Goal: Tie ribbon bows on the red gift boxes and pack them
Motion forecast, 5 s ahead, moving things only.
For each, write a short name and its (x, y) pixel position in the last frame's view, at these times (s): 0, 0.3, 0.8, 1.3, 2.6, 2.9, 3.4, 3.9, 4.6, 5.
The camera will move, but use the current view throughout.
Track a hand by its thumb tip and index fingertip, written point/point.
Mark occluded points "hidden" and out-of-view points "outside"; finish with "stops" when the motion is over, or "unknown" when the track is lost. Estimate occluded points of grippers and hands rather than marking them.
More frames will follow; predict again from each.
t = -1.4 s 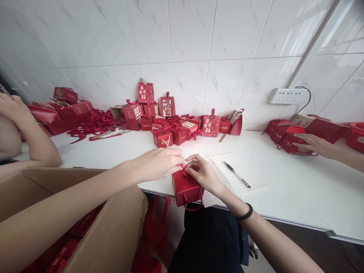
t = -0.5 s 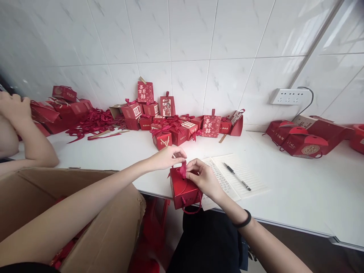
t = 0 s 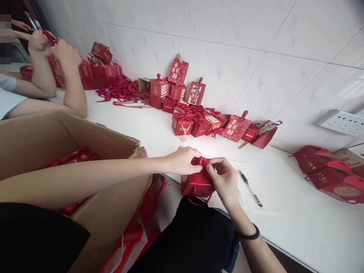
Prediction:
left hand: (201, 166)/(196, 167) (206, 164)/(196, 168) (206, 160)/(201, 166) (205, 160)/(204, 162) (206, 164)/(201, 161) (209, 162)/(201, 161) (205, 165)/(200, 164) (196, 170)/(188, 172) (200, 166)/(189, 175) (199, 169)/(187, 175)
right hand: (205, 163)/(209, 164) (206, 162)/(208, 164) (207, 160)/(208, 162) (209, 160)/(209, 162) (209, 169)/(206, 167) (207, 169)/(207, 166) (217, 169)/(212, 169) (221, 175)/(216, 173) (213, 168)/(225, 185) (215, 170)/(221, 182)

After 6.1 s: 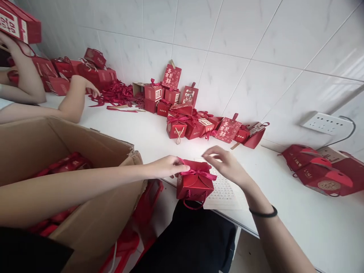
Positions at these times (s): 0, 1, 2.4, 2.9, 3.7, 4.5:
left hand: (192, 169)/(186, 175) (196, 172)/(195, 173) (196, 174)/(200, 168) (197, 173)/(201, 164) (191, 171)/(179, 176) (189, 173)/(178, 175)
right hand: (206, 156)/(204, 158) (190, 159)/(186, 160) (194, 149)/(197, 151) (200, 179)/(213, 186) (208, 173)/(212, 185) (211, 173)/(217, 182)

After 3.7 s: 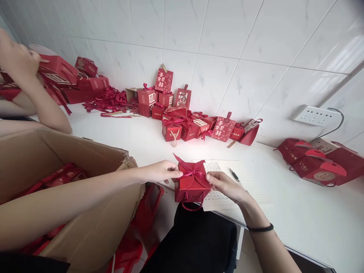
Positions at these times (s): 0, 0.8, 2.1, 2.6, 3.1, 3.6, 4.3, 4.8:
left hand: (187, 174)/(176, 180) (185, 176)/(175, 179) (192, 171)/(189, 173) (192, 173)/(191, 172) (193, 174)/(191, 174) (192, 168)/(180, 169) (190, 172)/(179, 178) (188, 179)/(175, 181)
right hand: (204, 175)/(209, 186) (207, 174)/(214, 183) (187, 163)/(183, 164) (185, 146)/(189, 154) (192, 156)/(195, 153) (203, 170)/(209, 178) (202, 171)/(214, 184) (204, 174)/(212, 186)

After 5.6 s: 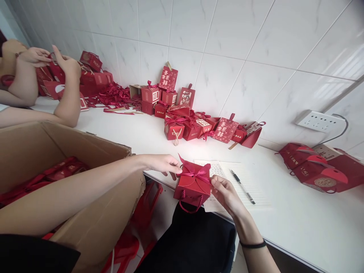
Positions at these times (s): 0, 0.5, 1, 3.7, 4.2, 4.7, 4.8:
red gift box with red cord handle: (193, 186) (186, 178) (166, 174) outside outside hidden hidden
black and clear pen: (243, 187) (243, 187) (243, 187) hidden hidden (255, 179) (258, 172)
left hand: (185, 173)/(177, 175) (180, 163)/(177, 149) (177, 163)/(170, 157) outside unknown
right hand: (213, 178)/(215, 188) (204, 185)/(202, 180) (183, 194)/(194, 171) unknown

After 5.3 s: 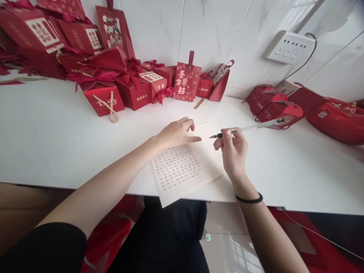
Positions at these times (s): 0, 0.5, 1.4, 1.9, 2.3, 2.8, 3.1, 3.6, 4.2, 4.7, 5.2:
red gift box with gold rope handle: (104, 98) (104, 98) (104, 98) (104, 98) (104, 98) (97, 97) (103, 101) (87, 90) (183, 126) (183, 126) (183, 122)
black and clear pen: (246, 128) (239, 174) (235, 169) (243, 172) (211, 158) (201, 142) stops
left hand: (200, 141)/(193, 133) (195, 159)/(192, 145) (195, 159)/(192, 145) (196, 158)/(192, 147) (184, 126)/(187, 126) (91, 88)/(56, 77) (71, 89)/(62, 92) (96, 85)/(39, 74) (177, 137)/(171, 100) (174, 126)/(173, 105) (174, 122)/(163, 127)
right hand: (226, 127)/(223, 133) (200, 163)/(210, 174) (204, 169)/(214, 175) (211, 159)/(217, 173) (197, 138)/(193, 134) (205, 125)/(203, 115) (200, 126)/(197, 124) (198, 127)/(195, 129) (213, 113)/(201, 124) (208, 113)/(204, 123) (209, 112)/(202, 121)

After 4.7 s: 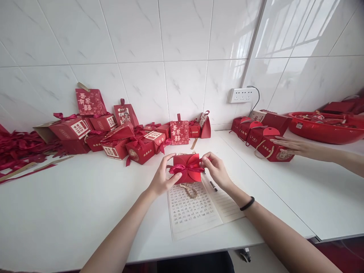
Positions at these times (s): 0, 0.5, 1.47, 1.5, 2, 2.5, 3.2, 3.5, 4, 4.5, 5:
red gift box with gold rope handle: (187, 168) (186, 165) (183, 164) (182, 162) (181, 163) (176, 166) (169, 190) (170, 192) (156, 225) (155, 224) (156, 221)
left hand: (180, 172)/(176, 155) (179, 169)/(171, 175) (166, 171)/(161, 176) (163, 170)/(159, 175) (141, 163)/(138, 166) (170, 101)/(170, 105) (160, 182)/(160, 184) (160, 181)/(160, 185) (138, 211)/(138, 217) (138, 215)/(137, 219) (140, 205)/(139, 210)
right hand: (203, 157)/(203, 164) (204, 155)/(202, 162) (211, 149)/(212, 156) (214, 147)/(215, 155) (231, 144)/(230, 151) (181, 90)/(179, 101) (171, 173)/(164, 176) (169, 176)/(166, 180) (152, 209)/(152, 215) (152, 211)/(152, 217) (150, 216)/(151, 221)

